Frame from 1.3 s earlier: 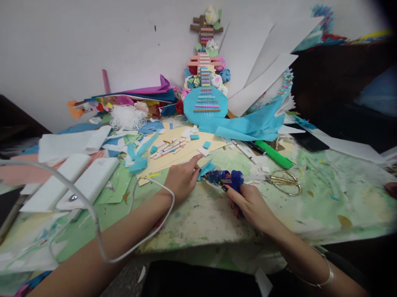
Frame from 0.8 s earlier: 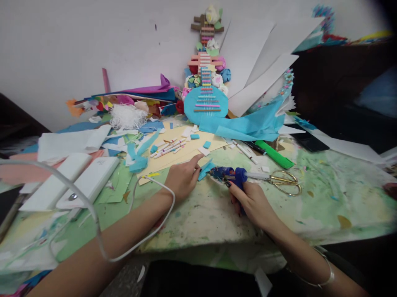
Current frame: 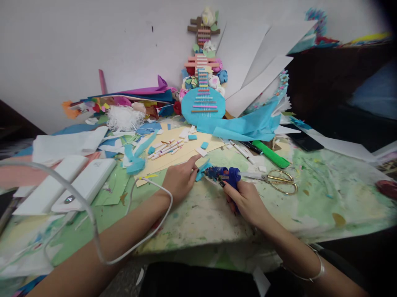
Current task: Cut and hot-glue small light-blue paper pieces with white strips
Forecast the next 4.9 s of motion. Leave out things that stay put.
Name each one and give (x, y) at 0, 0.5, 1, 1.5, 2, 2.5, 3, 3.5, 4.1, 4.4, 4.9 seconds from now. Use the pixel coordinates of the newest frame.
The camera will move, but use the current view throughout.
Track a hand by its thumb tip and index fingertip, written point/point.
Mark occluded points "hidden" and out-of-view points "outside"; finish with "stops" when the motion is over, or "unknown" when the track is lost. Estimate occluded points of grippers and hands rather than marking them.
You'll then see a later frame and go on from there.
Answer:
blue hot glue gun: (225, 175) (228, 173) (224, 175) (222, 176) (254, 175) (240, 175) (227, 174) (219, 178) (225, 178) (220, 180) (228, 173)
right hand: (223, 182)/(229, 200) (225, 181)/(230, 200) (223, 182)/(230, 202) (220, 183)/(228, 204) (249, 185)/(247, 198) unknown

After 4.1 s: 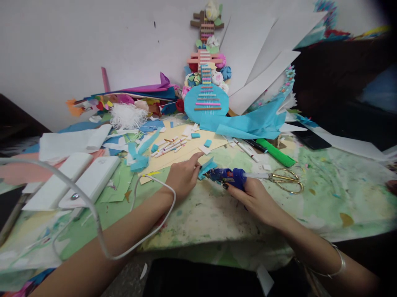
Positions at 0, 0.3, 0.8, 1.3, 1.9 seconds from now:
blue hot glue gun: (230, 177) (224, 178) (232, 171) (237, 173) (238, 173)
right hand: (227, 184)/(235, 194) (223, 185)/(231, 194) (230, 177)/(237, 188) (234, 179)/(240, 189) (236, 180)/(239, 186)

